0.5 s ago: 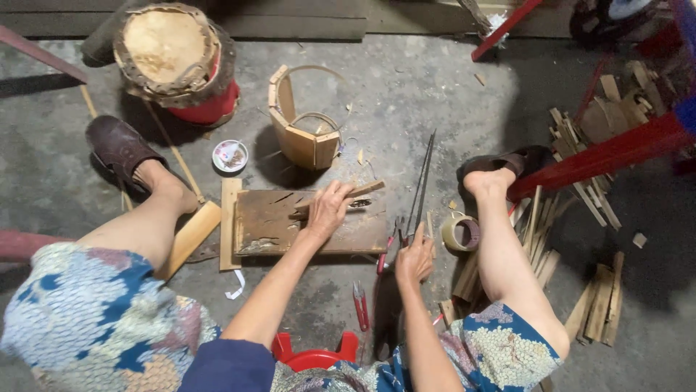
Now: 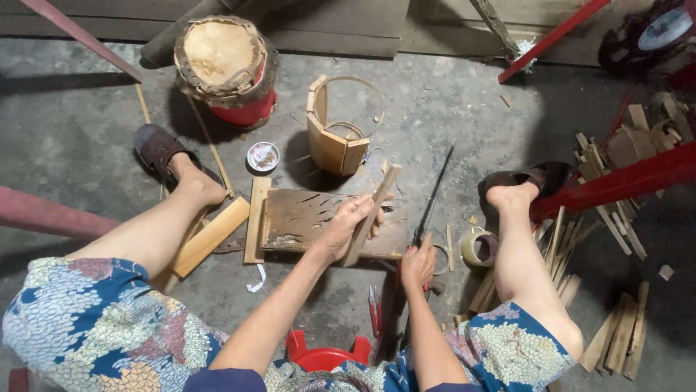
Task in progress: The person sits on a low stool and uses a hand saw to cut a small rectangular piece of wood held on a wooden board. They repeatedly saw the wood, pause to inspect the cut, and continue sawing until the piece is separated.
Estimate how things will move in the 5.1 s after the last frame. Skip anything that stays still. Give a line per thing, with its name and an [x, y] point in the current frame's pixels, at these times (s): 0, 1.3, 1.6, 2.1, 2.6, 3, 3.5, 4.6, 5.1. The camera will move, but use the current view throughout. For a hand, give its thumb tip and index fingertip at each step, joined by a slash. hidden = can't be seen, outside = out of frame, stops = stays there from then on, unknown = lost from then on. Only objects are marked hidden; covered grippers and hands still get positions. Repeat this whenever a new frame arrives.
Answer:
small rectangular wood strip: [372, 216] [382, 232] [381, 224] [352, 210] [360, 205] [361, 200] stops
long narrow hand saw: [424, 225] [434, 224] [434, 224] [415, 227] [414, 224] [420, 211] [396, 203] [394, 211] [394, 205]
left hand: [374, 199]/[386, 191] [422, 239]/[414, 233] [407, 232]/[407, 219] [373, 217]/[373, 205] [379, 214]/[380, 200] [374, 208]/[381, 199] stops
right hand: [413, 246]/[430, 234] [449, 217]/[430, 240] [457, 212]/[431, 224] [392, 251]/[411, 254] [396, 258]/[410, 257] [404, 257]/[409, 261] [388, 254]/[393, 258] [387, 262]/[394, 264] [386, 260]/[393, 261]

